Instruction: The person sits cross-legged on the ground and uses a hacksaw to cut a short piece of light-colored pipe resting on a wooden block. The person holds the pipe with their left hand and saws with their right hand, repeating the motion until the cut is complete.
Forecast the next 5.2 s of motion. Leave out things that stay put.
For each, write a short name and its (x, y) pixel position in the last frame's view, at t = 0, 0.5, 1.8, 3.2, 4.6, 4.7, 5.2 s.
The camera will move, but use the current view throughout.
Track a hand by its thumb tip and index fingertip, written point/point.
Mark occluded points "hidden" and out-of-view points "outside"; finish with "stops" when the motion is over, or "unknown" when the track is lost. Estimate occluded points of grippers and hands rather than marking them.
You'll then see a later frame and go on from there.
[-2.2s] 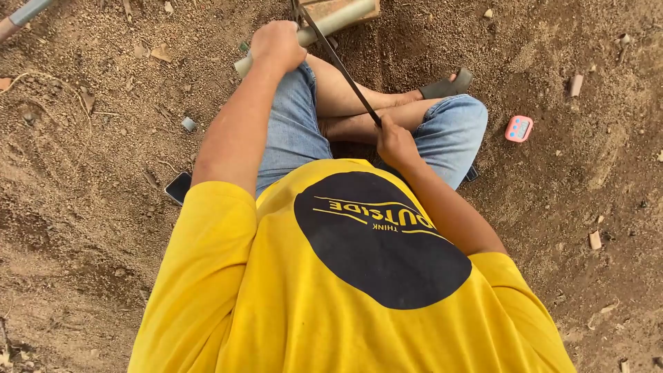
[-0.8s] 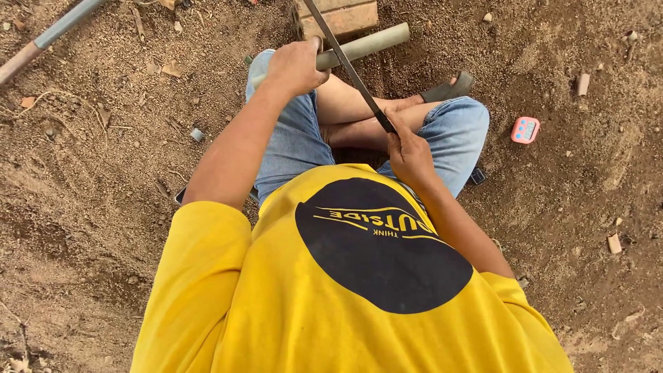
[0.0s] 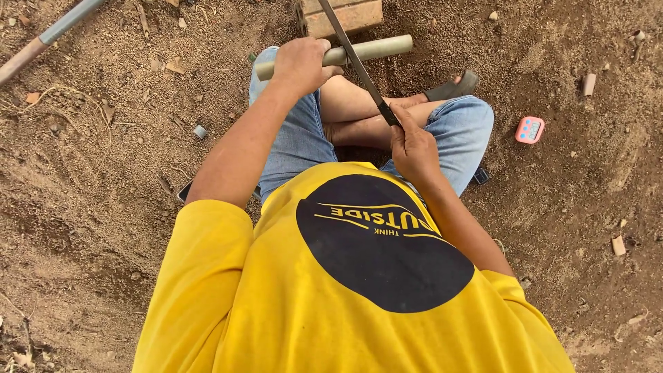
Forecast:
short light gray-green pipe: (334, 57) (337, 51) (302, 42) (295, 44) (304, 43) stops
dark hacksaw blade: (358, 65) (354, 61) (344, 69) (332, 70) (342, 72) (338, 67) (336, 69)
left hand: (337, 69)/(319, 60) (336, 68)/(321, 57) (298, 61)/(286, 50) (284, 58)/(281, 49) (292, 52)/(290, 46) stops
right hand: (395, 130)/(394, 106) (390, 129)/(384, 96) (382, 129)/(375, 98) (380, 138)/(370, 105) (375, 129)/(368, 96) (380, 139)/(374, 109) (372, 132)/(367, 101)

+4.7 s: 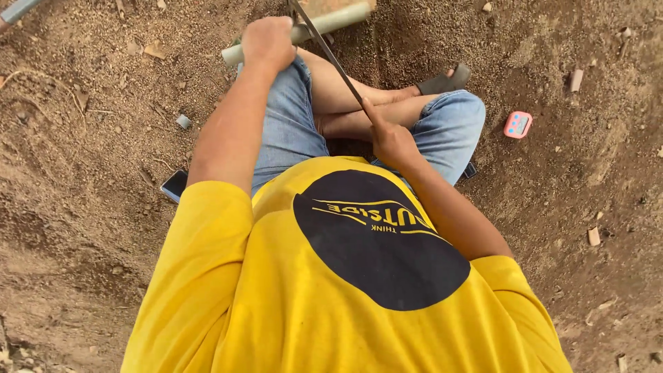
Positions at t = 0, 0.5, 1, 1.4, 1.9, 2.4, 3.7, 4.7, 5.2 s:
dark hacksaw blade: (331, 56) (329, 58) (317, 37) (320, 49) (335, 59) (334, 59) (342, 68) (322, 44) (322, 43)
left hand: (286, 43)/(282, 35) (285, 45)/(285, 38) (289, 47)/(287, 39) (288, 52)/(284, 50) (288, 47)/(287, 41) stops
right hand: (373, 130)/(368, 99) (366, 123)/(361, 91) (353, 104)/(346, 66) (360, 117)/(352, 82) (378, 131)/(374, 101) (372, 121)/(377, 119) (382, 129)/(388, 122) (351, 97)/(356, 95) (348, 96)/(354, 96)

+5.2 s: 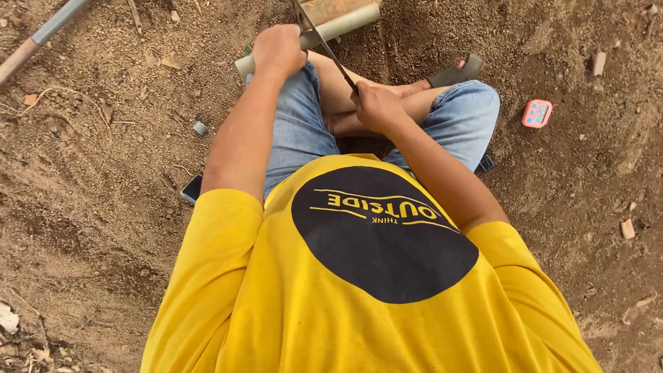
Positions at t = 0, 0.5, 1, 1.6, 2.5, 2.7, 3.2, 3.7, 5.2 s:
dark hacksaw blade: (325, 46) (337, 62) (341, 65) (335, 59) (329, 43) (341, 59) (326, 42) (330, 48) (341, 48)
right hand: (355, 96)/(361, 95) (371, 112)/(381, 112) (376, 121)/(381, 118) (367, 107)/(372, 107) (361, 95)/(367, 93) (380, 115)/(387, 113) (360, 93)/(368, 93) (367, 100)/(372, 96) (373, 101)/(379, 95)

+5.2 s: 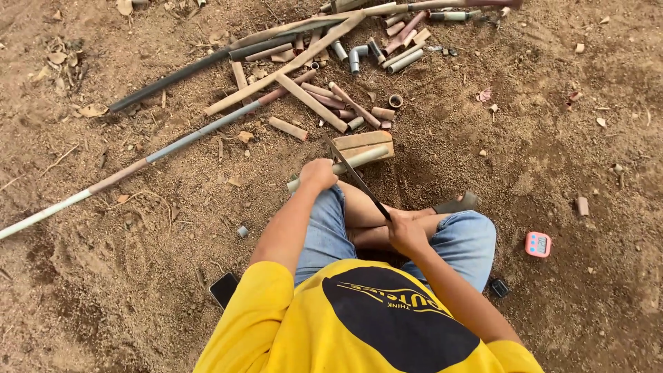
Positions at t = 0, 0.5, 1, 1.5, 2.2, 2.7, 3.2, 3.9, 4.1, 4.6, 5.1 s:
dark hacksaw blade: (362, 183) (352, 172) (356, 174) (367, 185) (360, 181) (367, 191) (361, 186) (364, 189) (348, 177) (360, 193) (365, 194)
right hand: (386, 222)/(390, 218) (376, 211)/(382, 211) (380, 213)/(385, 213) (398, 225)/(401, 220) (385, 216)/(392, 218) (398, 233)/(403, 231) (392, 226)/(397, 225) (395, 230)/(404, 231) (380, 220)/(386, 220) (391, 231)/(398, 234) (401, 237)/(402, 232)

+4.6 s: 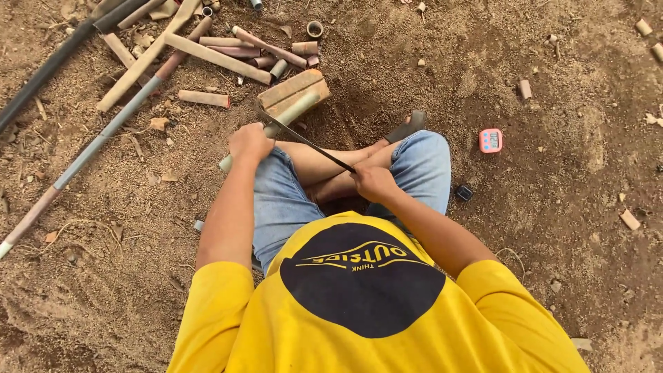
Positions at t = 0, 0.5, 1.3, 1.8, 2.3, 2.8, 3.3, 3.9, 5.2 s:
dark hacksaw blade: (311, 145) (317, 145) (304, 137) (317, 144) (312, 143) (298, 134) (296, 134) (294, 135) (313, 144)
right hand: (354, 175)/(361, 177) (365, 179)/(366, 173) (345, 169)/(355, 169) (360, 174)/(367, 173) (358, 175)/(366, 174) (340, 166)/(348, 165) (331, 164)/(339, 161) (331, 171)/(340, 168) (351, 170)/(360, 171)

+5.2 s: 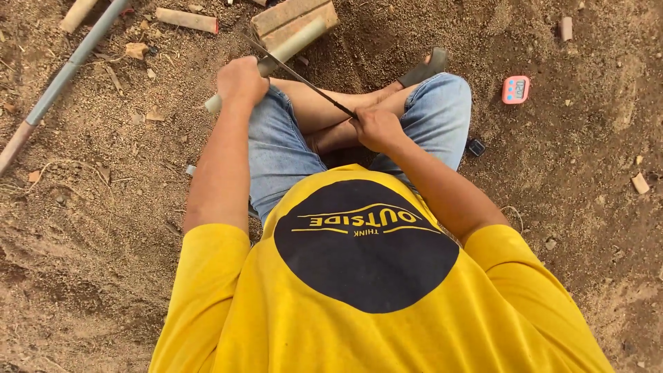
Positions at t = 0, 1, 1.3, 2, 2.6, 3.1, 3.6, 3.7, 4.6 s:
short light gray-green pipe: (266, 65) (266, 68) (278, 70) (307, 72) (285, 58) (275, 65) (271, 67) (273, 67) (268, 60)
dark hacksaw blade: (310, 85) (310, 94) (292, 76) (301, 52) (300, 63) (293, 66) (299, 76) (289, 66) (312, 80)
left hand: (260, 79)/(253, 76) (268, 82)/(260, 80) (281, 82)/(270, 74) (306, 83)/(292, 73) (287, 66)/(272, 60) (269, 73)/(263, 66) (265, 74)/(261, 74) (270, 75)/(265, 71) (266, 73)/(258, 68)
right hand: (353, 120)/(362, 120) (363, 143)/(353, 118) (343, 130)/(329, 103) (340, 120)/(328, 93) (342, 120)/(339, 96) (340, 116)/(344, 111) (347, 122)/(353, 120) (334, 118)/(339, 112) (365, 131)/(369, 130)

